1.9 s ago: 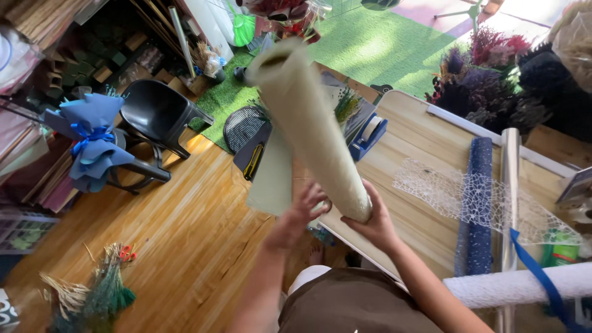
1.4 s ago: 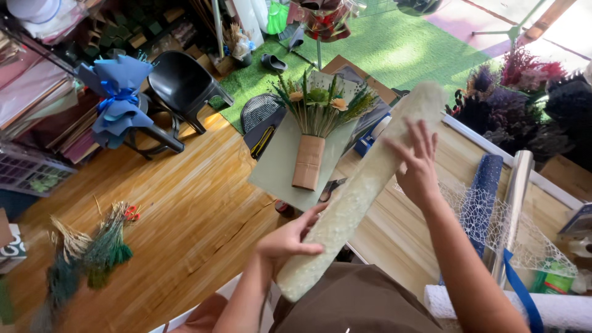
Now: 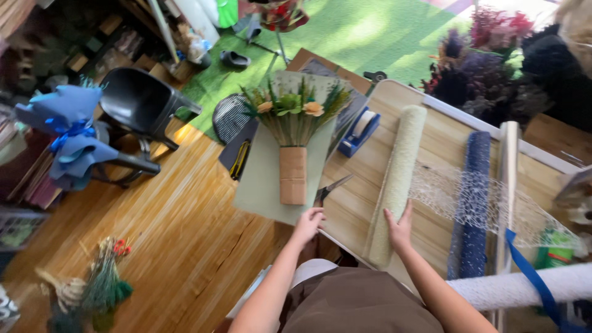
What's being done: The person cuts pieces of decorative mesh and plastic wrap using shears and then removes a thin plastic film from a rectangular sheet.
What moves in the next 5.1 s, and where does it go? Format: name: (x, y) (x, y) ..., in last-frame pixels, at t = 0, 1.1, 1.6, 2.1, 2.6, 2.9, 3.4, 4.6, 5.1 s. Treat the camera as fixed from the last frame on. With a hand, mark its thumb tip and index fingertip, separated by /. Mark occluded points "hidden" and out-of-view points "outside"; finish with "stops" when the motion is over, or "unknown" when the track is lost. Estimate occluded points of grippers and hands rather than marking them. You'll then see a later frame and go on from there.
cream dotted mesh roll: (397, 185) (397, 181) (400, 180) (415, 163) (368, 137) (334, 147) (303, 148) (398, 177) (407, 171)
yellow and black utility knife: (240, 161) (237, 155) (227, 164) (356, 205) (358, 211) (358, 211) (358, 211) hidden hidden
dark blue dotted mesh roll: (473, 203) (473, 203) (473, 203) (473, 203) (473, 203) (473, 203) (473, 203) (557, 173) outside
left hand: (326, 215)/(327, 211) (242, 170)/(226, 159) (235, 177)/(225, 176) (353, 223)/(345, 205) (379, 168)/(367, 148) (282, 167)/(301, 161) (322, 205)/(311, 173) (397, 223)/(379, 193) (405, 213)/(390, 182)
right hand: (384, 208)/(414, 196) (374, 229)/(405, 204) (377, 227)/(410, 209) (386, 226)/(422, 203) (370, 229)/(399, 205) (363, 255)/(381, 205) (382, 239)/(386, 206) (476, 232)/(483, 217) (540, 289)/(516, 270)

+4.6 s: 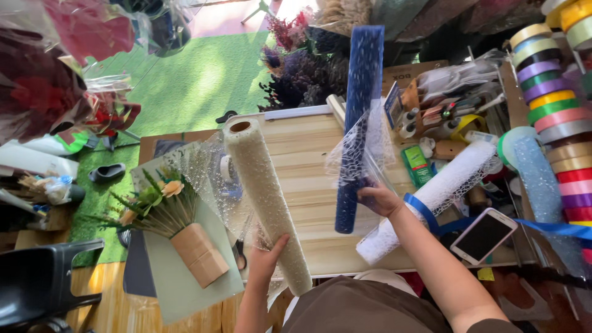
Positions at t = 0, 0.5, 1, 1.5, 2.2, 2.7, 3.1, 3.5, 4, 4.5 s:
cream dotted mesh roll: (268, 203) (275, 192) (252, 185) (281, 186) (284, 198) (281, 202) (269, 223) (268, 220) (248, 210) (243, 206)
dark blue dotted mesh roll: (357, 130) (372, 216) (473, 148) (530, 65) (510, 84) (500, 126) stops
clear cellophane roll: (368, 159) (368, 159) (368, 159) (368, 159) (368, 159) (384, 180) (379, 168) (390, 158) (389, 148) (389, 148)
white open-weave net piece: (361, 153) (361, 153) (361, 153) (361, 153) (361, 153) (361, 153) (359, 201) (368, 196) (361, 202) (361, 202)
left hand: (289, 242)/(267, 223) (292, 227)/(272, 207) (274, 221)/(253, 203) (300, 225)/(279, 207) (306, 235)/(282, 222) (303, 236)/(272, 222) (291, 248)/(257, 237) (291, 244)/(258, 232) (270, 237)/(252, 216) (201, 271)/(208, 250)
right hand: (356, 197)/(354, 182) (392, 223)/(376, 218) (471, 206)/(472, 182) (498, 155)/(524, 129) (463, 162)/(492, 140) (374, 192)/(392, 163) (378, 186)/(387, 153) (388, 182)/(404, 151) (281, 260)/(278, 217) (282, 249)/(273, 211)

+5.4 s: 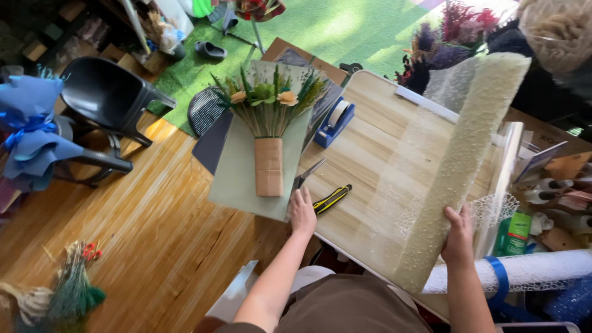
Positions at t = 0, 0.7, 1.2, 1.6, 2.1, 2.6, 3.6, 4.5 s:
cream dotted mesh roll: (461, 174) (426, 166) (427, 169) (393, 162) (384, 165) (376, 159) (365, 169) (404, 165)
black-handled scissors: (304, 177) (318, 183) (311, 182) (314, 175) (266, 171) (236, 180) (171, 190) (214, 160)
left hand: (307, 207)/(305, 190) (312, 202)/(310, 186) (318, 202)/(314, 198) (335, 189)/(321, 173) (296, 190)/(283, 184) (271, 194)/(260, 192) (218, 190)/(203, 193) (253, 166)/(239, 167)
right hand: (448, 211)/(457, 196) (425, 200)/(432, 183) (425, 206)/(431, 186) (399, 212)/(400, 185) (389, 225)/(391, 181) (383, 207)/(379, 183) (381, 206)/(382, 181) (398, 210)/(407, 194)

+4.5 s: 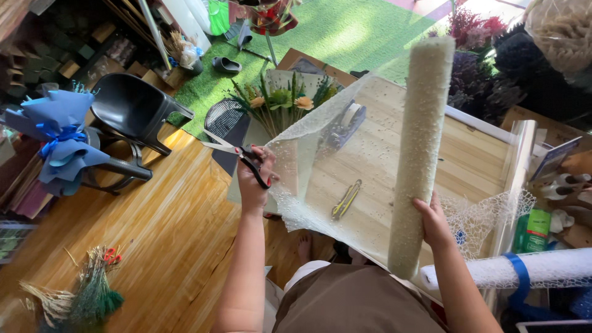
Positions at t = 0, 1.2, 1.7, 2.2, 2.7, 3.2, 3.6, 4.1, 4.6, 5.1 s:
cream dotted mesh roll: (418, 157) (427, 178) (426, 172) (426, 170) (427, 172) (427, 175) (431, 177) (431, 180) (429, 183) (422, 185)
black-handled scissors: (239, 153) (355, 240) (356, 269) (369, 263) (377, 256) (384, 246) (390, 237) (394, 230) (396, 220) (398, 209)
left hand: (274, 159)/(261, 160) (369, 260)/(355, 264) (360, 297)/(350, 296) (384, 279)/(375, 289) (392, 273)/(381, 284) (395, 262)/(385, 278) (402, 255)/(388, 270) (407, 244)/(390, 262) (409, 233)/(393, 251) (411, 225)/(391, 242)
right hand: (413, 205)/(422, 189) (423, 183)/(436, 184) (424, 187)/(423, 187) (428, 182)/(410, 186) (429, 186)/(414, 188) (428, 191)/(415, 189) (431, 193)/(415, 192) (430, 194)/(418, 189) (429, 198)/(434, 188) (423, 203)/(428, 194)

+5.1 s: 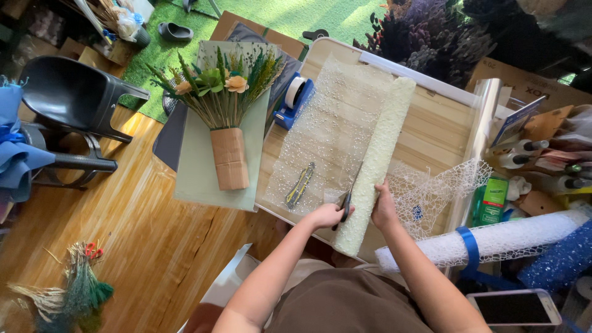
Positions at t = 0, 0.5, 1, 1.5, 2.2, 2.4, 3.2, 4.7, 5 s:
cream dotted mesh roll: (376, 166) (378, 169) (371, 173) (373, 176) (372, 177) (374, 178) (373, 179) (440, 158) (447, 166)
black-handled scissors: (349, 196) (353, 186) (353, 174) (358, 168) (371, 154) (372, 151) (387, 125) (372, 87) (321, 149)
left hand: (360, 212)/(344, 230) (357, 204)/(344, 217) (358, 190)/(345, 203) (361, 185)/(347, 194) (378, 172)/(361, 185) (380, 165)/(364, 179) (401, 138)/(380, 152) (377, 112)/(377, 112) (324, 172)/(323, 168)
right hand: (375, 187)/(383, 174) (374, 191)/(385, 176) (366, 198)/(375, 182) (366, 201)/(378, 185) (368, 204)/(380, 186) (368, 203)/(380, 186) (367, 210)/(375, 192) (418, 196)/(444, 184) (434, 185)/(463, 173)

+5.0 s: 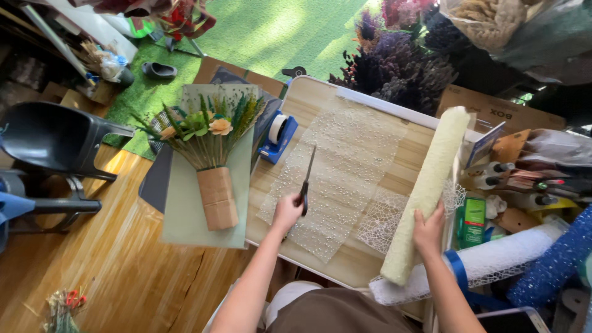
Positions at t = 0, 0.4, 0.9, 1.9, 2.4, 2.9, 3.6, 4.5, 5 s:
cream dotted mesh roll: (426, 194) (396, 186) stops
black-handled scissors: (306, 183) (258, 237) (235, 256) (242, 251) (259, 250) (259, 214) (268, 185) (263, 282) (269, 261)
cut sheet of dotted mesh: (335, 176) (335, 176) (327, 181) (306, 203) (312, 198) (301, 213) (306, 209) (292, 205) (294, 216)
left hand: (311, 206)/(310, 202) (259, 262)/(259, 262) (234, 281)/(234, 282) (255, 273)/(247, 273) (272, 274)/(265, 272) (279, 227)/(266, 226) (278, 206)/(276, 203) (271, 318)/(293, 321) (278, 285)/(303, 282)
right hand: (417, 211)/(443, 198) (379, 207)/(375, 187) (303, 237)/(300, 228) (330, 193)/(329, 181) (339, 183)/(347, 171) (337, 203)/(335, 203) (298, 258)/(290, 219) (291, 236)/(276, 206) (288, 247)/(274, 217)

